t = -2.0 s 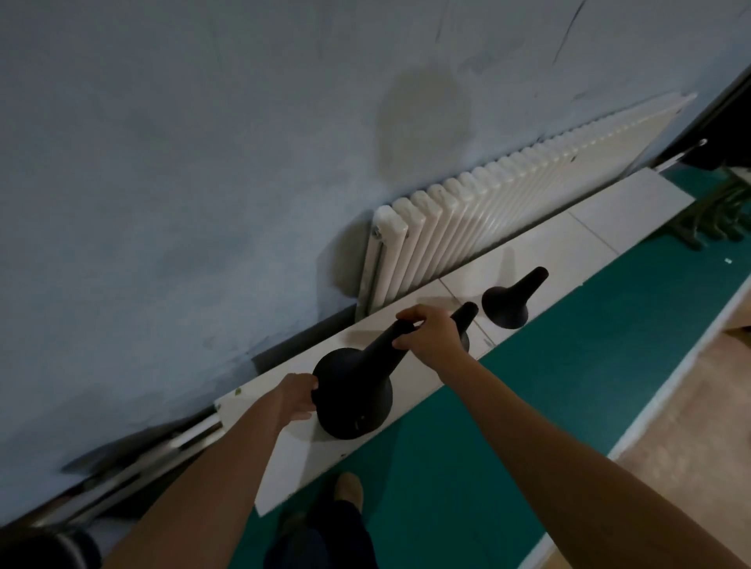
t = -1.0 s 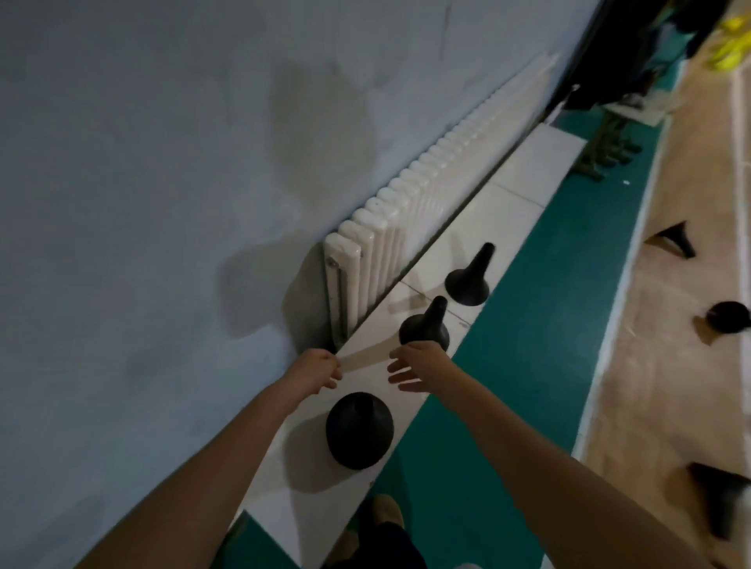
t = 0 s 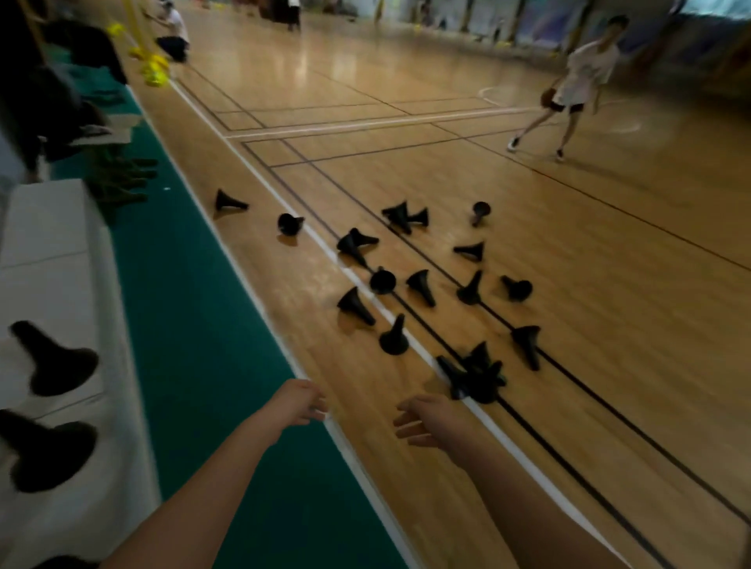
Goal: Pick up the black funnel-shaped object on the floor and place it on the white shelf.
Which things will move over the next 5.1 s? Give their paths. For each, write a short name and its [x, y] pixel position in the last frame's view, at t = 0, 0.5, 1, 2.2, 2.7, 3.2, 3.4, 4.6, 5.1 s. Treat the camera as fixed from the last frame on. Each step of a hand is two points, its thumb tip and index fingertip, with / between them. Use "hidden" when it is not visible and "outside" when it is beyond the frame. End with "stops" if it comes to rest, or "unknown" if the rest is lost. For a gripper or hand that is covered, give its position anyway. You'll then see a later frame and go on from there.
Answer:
black funnel-shaped cone: [453, 378] [453, 378] [453, 378] [453, 378] [453, 378] [453, 378] [454, 377] [512, 258] [515, 202]
left hand: [321, 392]/[326, 399] [481, 403]/[474, 410] [479, 331]/[474, 339] [484, 249]/[480, 255] [473, 274]/[469, 281] [447, 341]/[445, 345] [445, 353]/[441, 354] [491, 229]/[490, 234] [492, 176]/[489, 178]
right hand: [405, 404]/[399, 411] [597, 440]/[586, 445] [574, 359]/[566, 367] [537, 274]/[531, 280] [517, 300]/[513, 303] [470, 361]/[474, 374] [464, 369]/[471, 380] [526, 250]/[531, 259] [529, 199]/[535, 200]

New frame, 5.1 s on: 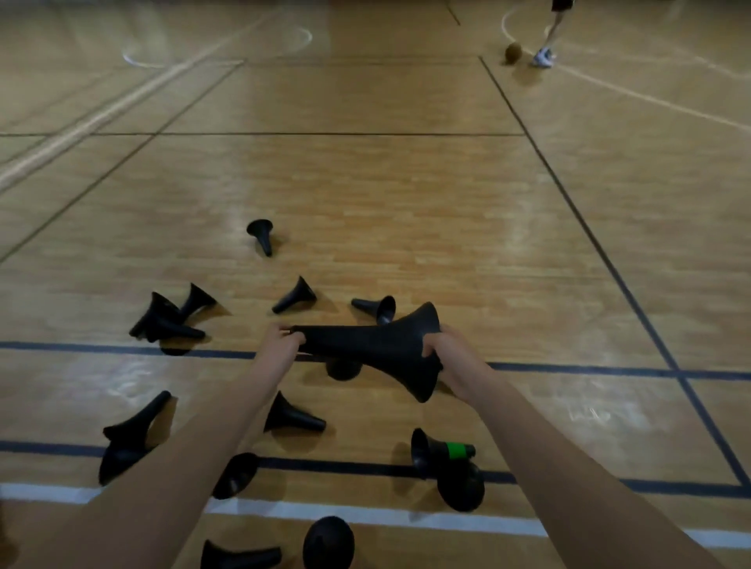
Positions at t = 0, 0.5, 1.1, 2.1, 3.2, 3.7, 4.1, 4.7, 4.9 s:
black funnel-shaped cone: [381, 348] [311, 330] outside hidden hidden hidden hidden hidden hidden
left hand: [301, 332]/[292, 326] [193, 335]/[197, 327] outside unknown
right hand: [420, 356]/[416, 332] [348, 311]/[349, 290] outside unknown

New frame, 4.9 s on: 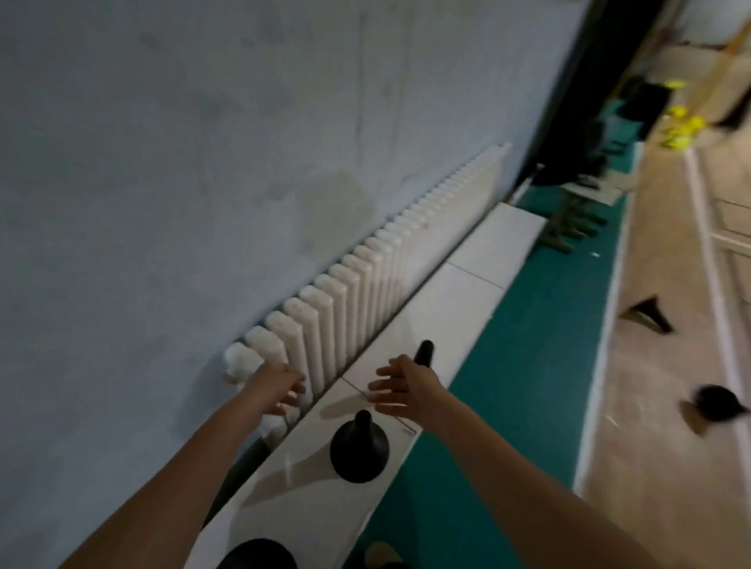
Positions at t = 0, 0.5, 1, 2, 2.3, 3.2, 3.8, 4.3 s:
left hand: [299, 374]/[303, 382] [507, 459]/[504, 470] outside outside outside outside outside outside
right hand: [387, 365]/[374, 378] [628, 543]/[606, 549] outside unknown

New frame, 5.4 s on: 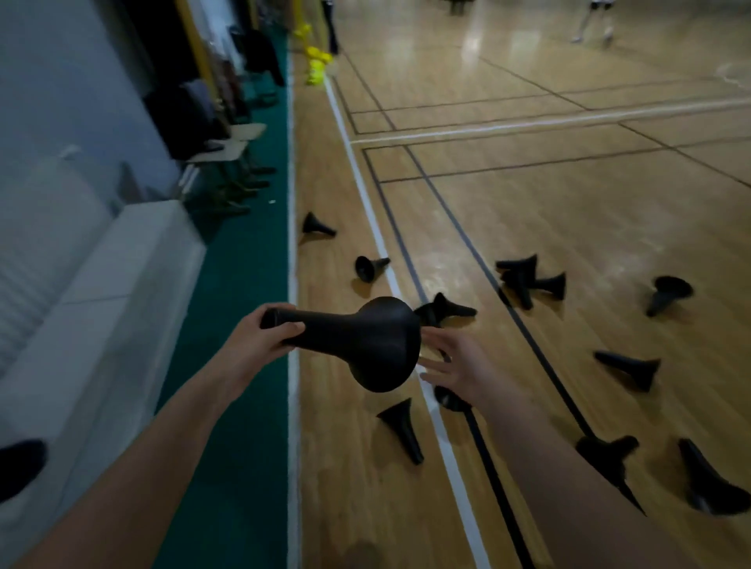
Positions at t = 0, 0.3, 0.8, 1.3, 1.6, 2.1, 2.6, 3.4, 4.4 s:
black funnel-shaped cone: [364, 340] [223, 426] outside outside outside outside outside outside hidden
left hand: [301, 326]/[297, 312] [105, 464]/[91, 449] outside unknown
right hand: [432, 331]/[421, 331] [291, 397]/[279, 392] outside outside outside outside outside outside outside

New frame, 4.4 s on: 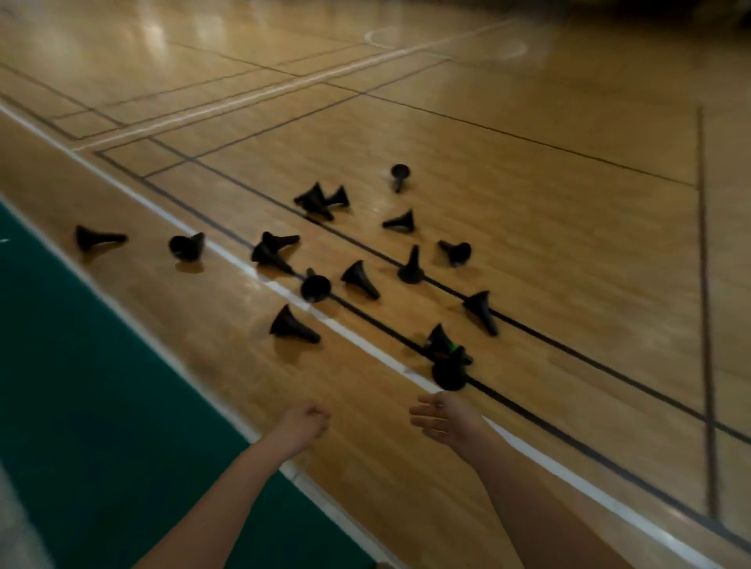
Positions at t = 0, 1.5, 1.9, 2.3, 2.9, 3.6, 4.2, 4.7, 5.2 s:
black funnel-shaped cone: [451, 370] [451, 370] [451, 370] [457, 374] [475, 343] [501, 258] [467, 235] [374, 284] [243, 468]
left hand: [325, 412]/[331, 415] [490, 292]/[487, 298] [470, 333]/[469, 333] [466, 359]/[464, 352] [487, 313]/[487, 308] [515, 202]/[510, 202] [464, 170]/[459, 174] [361, 233]/[353, 238] [199, 528]/[180, 552]
right hand: [431, 398]/[417, 402] [547, 322]/[539, 327] [498, 361]/[496, 364] [476, 374]/[471, 383] [507, 341]/[496, 348] [549, 254]/[540, 257] [516, 207]/[508, 211] [423, 229]/[415, 229] [262, 381]/[258, 387]

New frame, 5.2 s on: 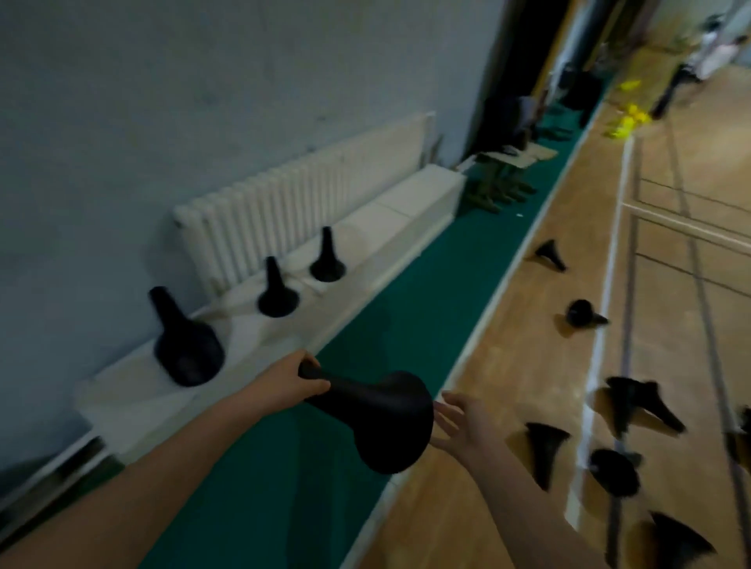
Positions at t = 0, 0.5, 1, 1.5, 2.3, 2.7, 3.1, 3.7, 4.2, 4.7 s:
black funnel-shaped cone: [380, 414] [240, 369] [197, 315] [169, 320] [184, 345] [184, 345] hidden hidden hidden hidden
left hand: [330, 381]/[319, 374] [147, 351]/[137, 344] [135, 264]/[121, 263] [125, 247]/[120, 239] [166, 245]/[169, 243] [243, 249]/[245, 250] [327, 342]/[328, 346] outside outside outside
right hand: [443, 403]/[437, 400] [271, 323]/[265, 323] [225, 265]/[216, 269] [189, 272]/[182, 277] [230, 244]/[217, 246] [303, 278]/[291, 274] [394, 404]/[384, 396] outside outside outside

